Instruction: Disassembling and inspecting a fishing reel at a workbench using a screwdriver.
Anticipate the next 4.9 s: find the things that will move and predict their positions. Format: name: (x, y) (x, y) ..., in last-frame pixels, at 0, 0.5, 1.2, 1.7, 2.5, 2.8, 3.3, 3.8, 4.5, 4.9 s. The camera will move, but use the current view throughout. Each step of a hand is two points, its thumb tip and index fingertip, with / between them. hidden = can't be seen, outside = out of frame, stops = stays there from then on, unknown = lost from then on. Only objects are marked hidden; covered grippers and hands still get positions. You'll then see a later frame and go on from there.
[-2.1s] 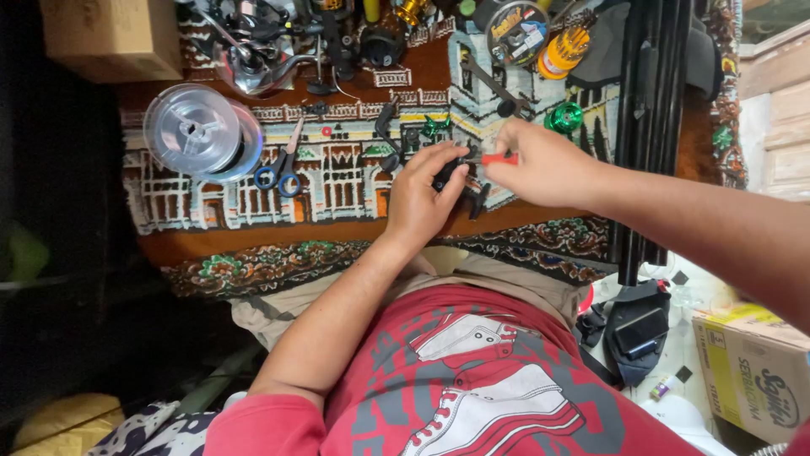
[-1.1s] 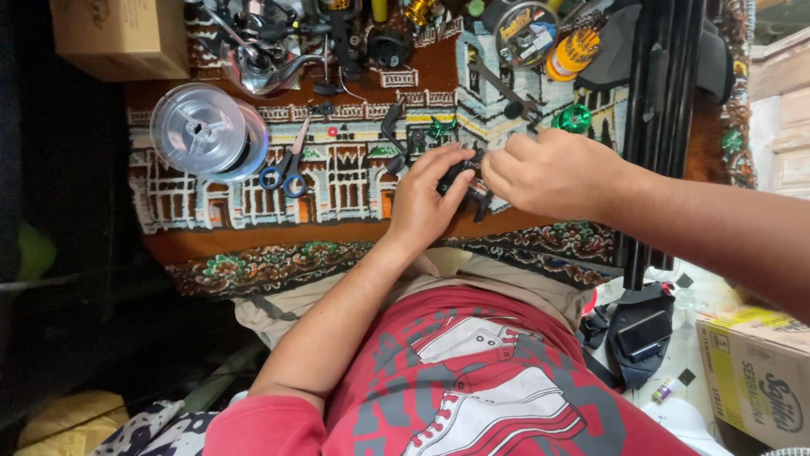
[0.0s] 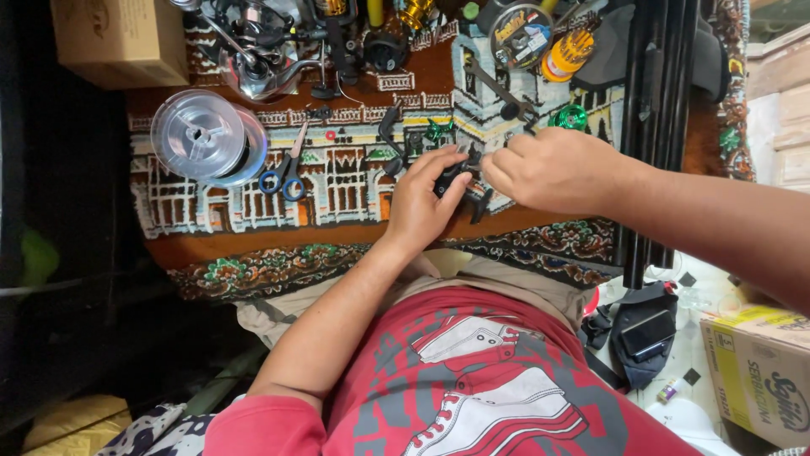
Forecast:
black fishing reel body: (458, 180) (463, 182) (457, 182) (459, 181) (440, 171) stops
red-handled screwdriver: hidden hidden hidden hidden (513, 161) (510, 153) (547, 158) stops
left hand: (469, 175)/(466, 156) (470, 176)/(470, 157) (469, 178)/(468, 158) (469, 179)/(469, 159) (441, 158)/(450, 144) (443, 165)/(451, 145) (447, 177)/(456, 149) (450, 172)/(456, 147) stops
right hand: (506, 164)/(505, 162) (497, 172)/(491, 189) (494, 176)/(499, 175) (487, 175)/(482, 188) (509, 168)/(507, 142) (504, 155)/(486, 138) (471, 160)/(464, 140) (470, 158)/(466, 149) (468, 164)/(468, 160) (461, 170)/(467, 170)

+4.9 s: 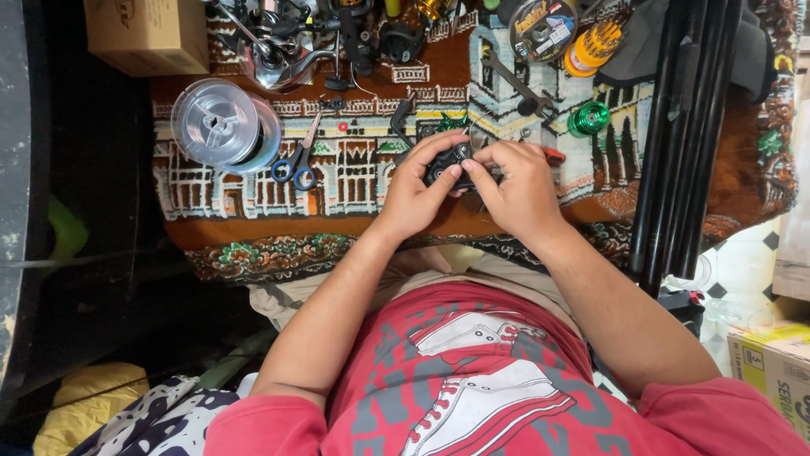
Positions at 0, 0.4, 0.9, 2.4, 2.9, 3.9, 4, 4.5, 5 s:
left hand: (457, 166)/(466, 138) (450, 167)/(463, 138) (442, 169)/(463, 139) (440, 166)/(463, 140) (446, 169)/(461, 140) (459, 167)/(464, 135) (459, 166)/(463, 135) (454, 162)/(458, 134) (450, 161)/(454, 132)
right hand: (465, 164)/(473, 164) (467, 163)/(471, 161) (472, 158)/(474, 152) (474, 159)/(475, 154) (479, 151)/(471, 133) (468, 160)/(470, 158) (484, 152)/(472, 141) (479, 165)/(473, 133) (471, 178)/(463, 154)

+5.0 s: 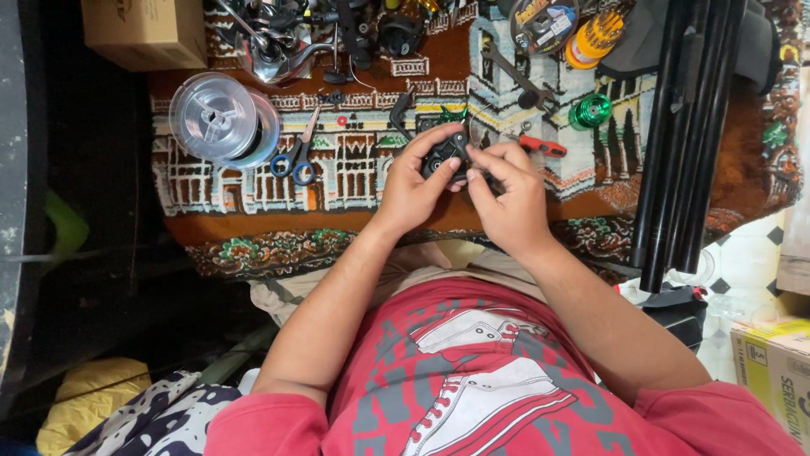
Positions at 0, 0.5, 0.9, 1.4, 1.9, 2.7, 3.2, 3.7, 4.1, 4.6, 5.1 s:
black fishing reel body: (448, 157) (447, 157) (455, 161) (449, 158) (449, 160) (449, 159) (454, 159) (453, 169) (446, 179) stops
left hand: (451, 157)/(454, 128) (457, 159)/(458, 126) (459, 162)/(461, 133) (456, 161)/(458, 129) (456, 161)/(456, 127) (464, 166)/(462, 131) (458, 163)/(458, 130) (448, 153)/(457, 137) (436, 154)/(452, 147) (439, 159)/(457, 153) (439, 164)/(457, 156)
right hand: (472, 174)/(464, 150) (462, 159)/(465, 134) (476, 151)/(468, 127) (481, 158)/(473, 130) (475, 167)/(469, 150) (465, 161)/(471, 140) (482, 154)/(475, 120) (483, 155)/(473, 122) (465, 162)/(460, 130) (464, 161)/(459, 145) (460, 164)/(456, 154)

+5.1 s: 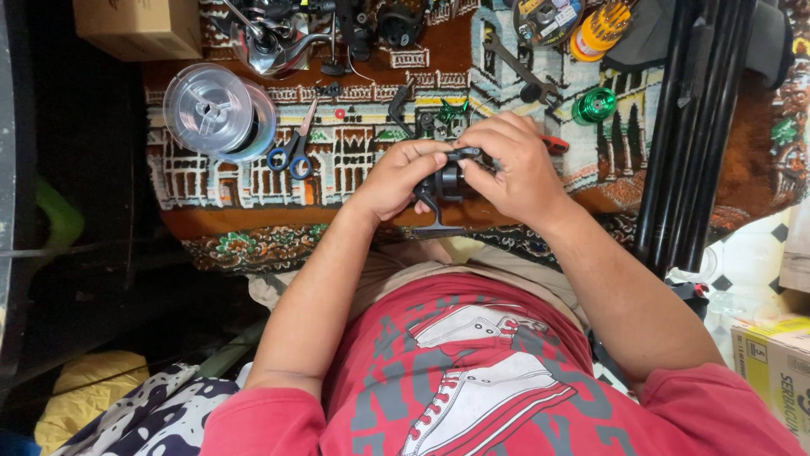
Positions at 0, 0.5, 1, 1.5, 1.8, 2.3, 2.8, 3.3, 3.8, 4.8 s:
black fishing reel body: (445, 179) (446, 176) (447, 174) (457, 181) stops
red-handled screwdriver: (553, 143) (553, 143) (553, 143) (524, 136) (525, 151) (489, 167) hidden hidden hidden (474, 162)
left hand: (438, 158)/(456, 149) (451, 162)/(461, 148) (463, 158)/(463, 143) (474, 176)/(475, 157) (477, 179)/(479, 159) stops
right hand: (459, 158)/(456, 147) (466, 148)/(456, 146) (469, 152)/(458, 141) (527, 145)/(530, 132) (527, 159)/(527, 150) (498, 169)/(499, 162) (504, 162)/(496, 169) (485, 160)/(512, 164) (513, 157)/(507, 158) (489, 166)/(506, 153)

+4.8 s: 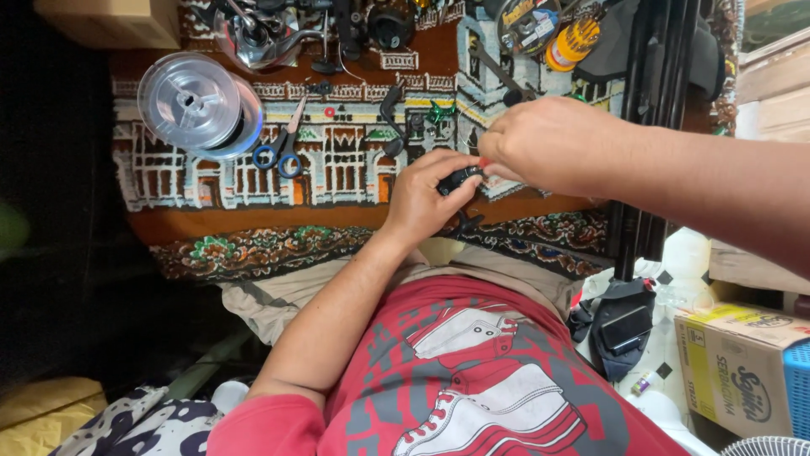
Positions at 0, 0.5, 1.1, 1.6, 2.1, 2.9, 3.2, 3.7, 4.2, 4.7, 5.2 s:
black fishing reel body: (459, 182) (460, 181) (459, 183) (457, 181) (458, 179) (457, 178) (459, 182) (475, 182) (485, 179) (479, 184) (485, 198)
red-handled screwdriver: (485, 162) (486, 163) (488, 162) (481, 159) (489, 159) (490, 163) (490, 164) (505, 170) (534, 169) (559, 177) (568, 186)
left hand: (477, 182)/(478, 162) (477, 180)/(479, 160) (479, 182)/(481, 162) (476, 178)/(476, 160) (479, 177)/(477, 159) (475, 176)/(476, 158) (479, 180)/(479, 162) (489, 171)/(492, 154) (494, 171)/(499, 155) (493, 179)/(496, 156) (496, 200)/(498, 171)
right hand: (491, 167)/(506, 155) (509, 156)/(495, 139) (488, 172)/(503, 150) (491, 159)/(495, 144) (482, 176)/(508, 146) (482, 151)/(514, 148) (506, 168)/(522, 155) (537, 171)/(527, 153) (524, 177)/(521, 193) (535, 190)/(535, 196) (513, 173)/(508, 152)

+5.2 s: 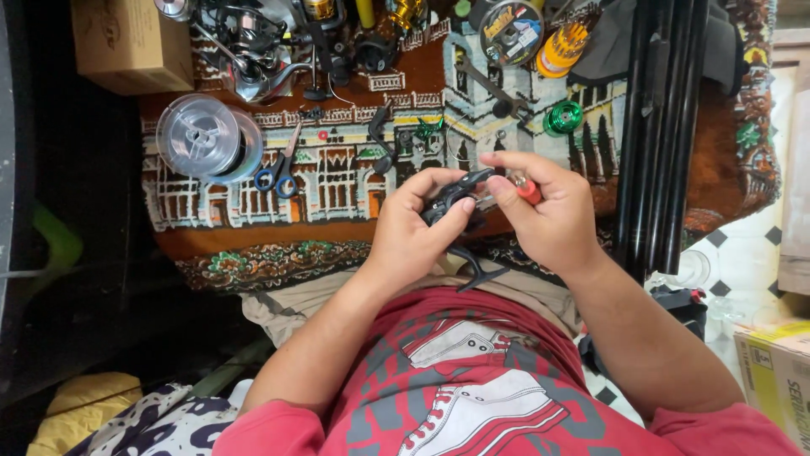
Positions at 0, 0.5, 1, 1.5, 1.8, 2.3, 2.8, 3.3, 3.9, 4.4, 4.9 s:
red-handled screwdriver: (528, 190) (525, 180) (503, 202) (526, 211) (508, 229) (527, 219) (529, 226) (525, 236) (522, 243) (491, 279) (524, 242)
left hand: (467, 207)/(469, 178) (465, 198)/(469, 178) (465, 189)/(462, 164) (462, 193)/(468, 176) (458, 192)/(466, 177) (461, 202)/(469, 177) (461, 203)/(467, 175) (461, 203)/(467, 179) (461, 203)/(466, 181) (466, 206)/(474, 183) (471, 214)/(473, 184)
right hand: (481, 180)/(474, 160) (491, 172)/(486, 183) (465, 185)/(475, 177) (493, 205)/(477, 173) (490, 218)/(467, 170) (502, 213)/(486, 164) (505, 216)/(496, 151) (503, 227)/(485, 176) (500, 229)/(487, 176) (460, 270)/(452, 203) (477, 233)/(490, 207)

